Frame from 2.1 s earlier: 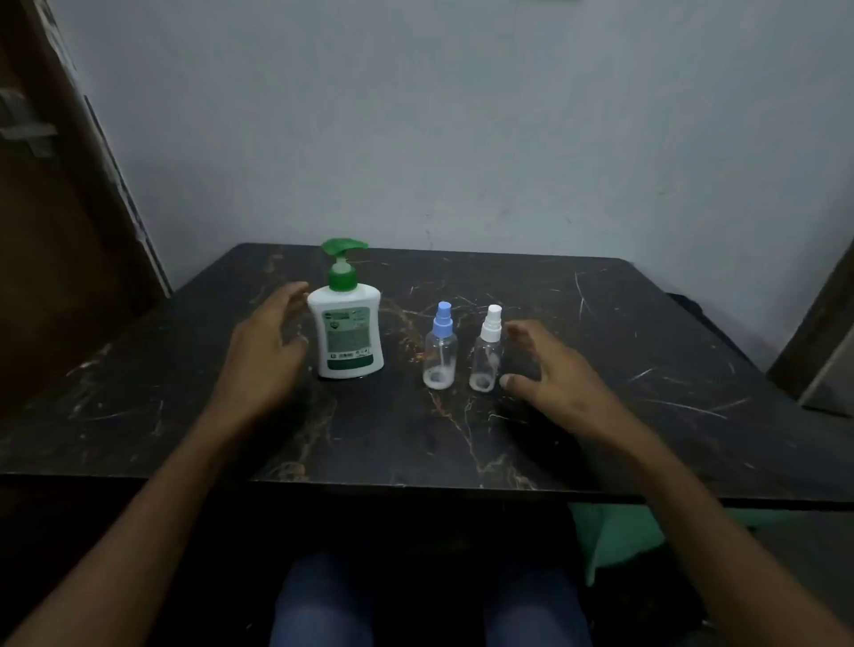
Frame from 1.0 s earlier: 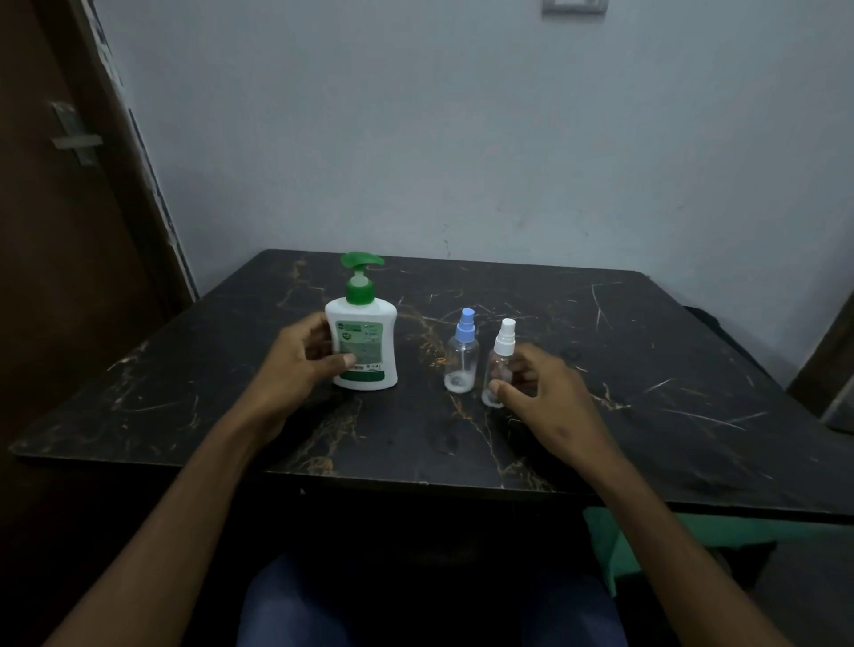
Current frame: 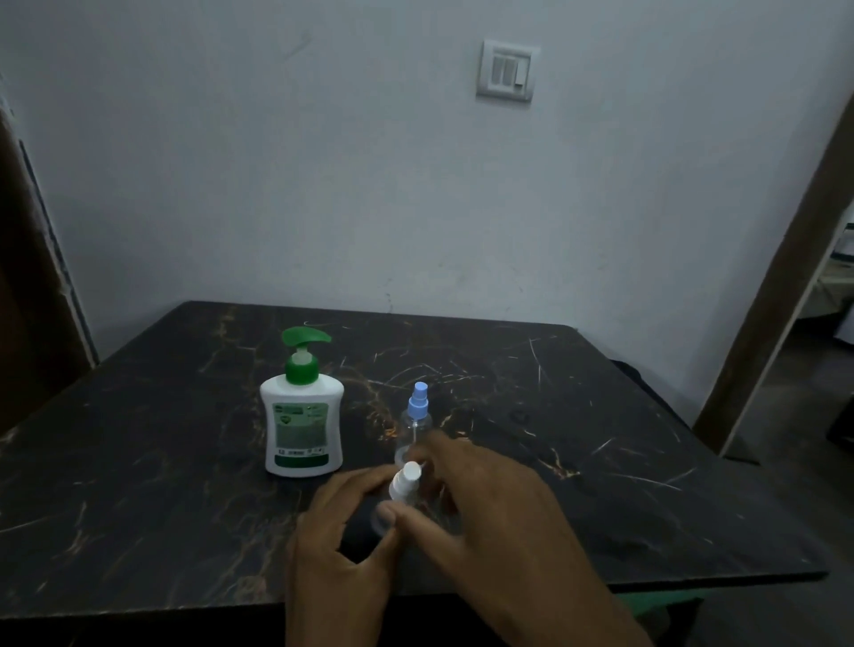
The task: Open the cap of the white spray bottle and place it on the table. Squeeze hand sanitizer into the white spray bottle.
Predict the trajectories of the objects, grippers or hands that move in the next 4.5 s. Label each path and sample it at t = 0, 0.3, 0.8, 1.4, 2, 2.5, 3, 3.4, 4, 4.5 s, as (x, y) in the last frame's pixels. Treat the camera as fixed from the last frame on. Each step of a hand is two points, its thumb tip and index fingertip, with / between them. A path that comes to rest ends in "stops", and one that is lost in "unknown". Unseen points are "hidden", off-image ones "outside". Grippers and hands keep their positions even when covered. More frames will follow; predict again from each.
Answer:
small clear spray bottle body: (392, 511) (384, 513) (395, 508) (398, 518) (389, 503) (387, 498) (386, 498) (387, 498) (391, 498) (372, 431)
white spray cap with dip tube: (407, 480) (411, 485) (421, 469) (433, 491) (547, 387) (445, 429) (450, 427) stops
left hand: (408, 513)/(400, 477) (407, 512)/(411, 476) (412, 530)/(414, 484) (428, 520)/(425, 485) (406, 500)/(405, 465) (404, 496)/(397, 462) (401, 500)/(398, 461) (402, 500)/(400, 461) (401, 492)/(400, 457) (301, 339)/(296, 318)
right hand: (386, 510)/(397, 455) (374, 481)/(396, 455) (385, 473)/(397, 450) (451, 502)/(424, 515) (534, 399)/(533, 380) (442, 429)/(442, 421) (446, 438)/(446, 408) (449, 445)/(450, 414) (470, 443)/(472, 411) (354, 464)/(372, 428)

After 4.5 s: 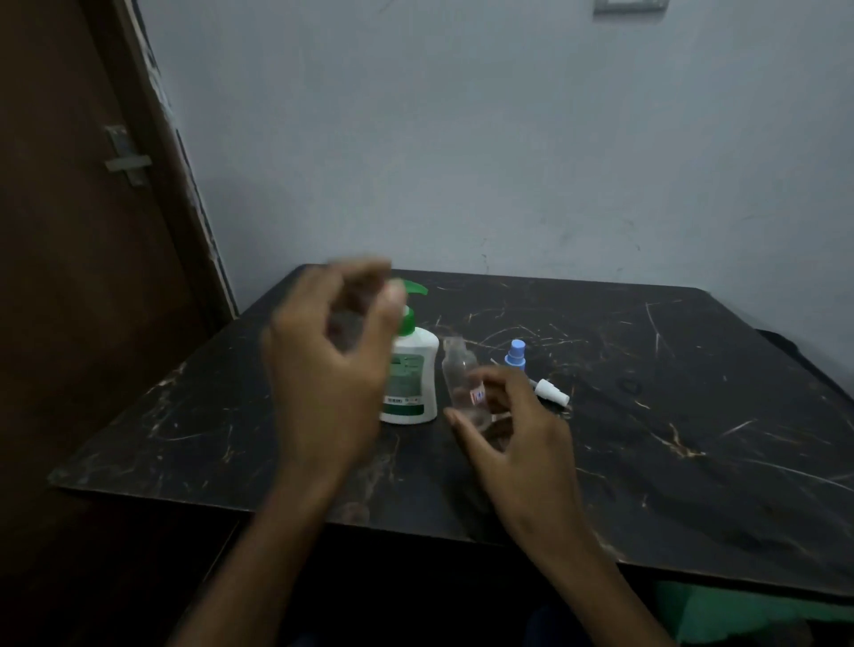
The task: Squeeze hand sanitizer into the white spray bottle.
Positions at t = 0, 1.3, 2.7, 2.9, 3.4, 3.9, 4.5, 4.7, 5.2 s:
small clear spray bottle body: (466, 386) (446, 342) stops
left hand: (397, 287)/(393, 268) (415, 266)/(425, 280) (409, 263)/(411, 269) (416, 267)/(419, 276) (413, 262)/(413, 272) (410, 257)/(412, 266) (415, 259)/(418, 264) (417, 261)/(420, 268) (411, 255)/(415, 261)
right hand: (447, 416)/(466, 383) (449, 387)/(460, 342) (455, 373)/(463, 351) (457, 372)/(465, 351) (455, 372)/(463, 354) (455, 374)/(463, 357) stops

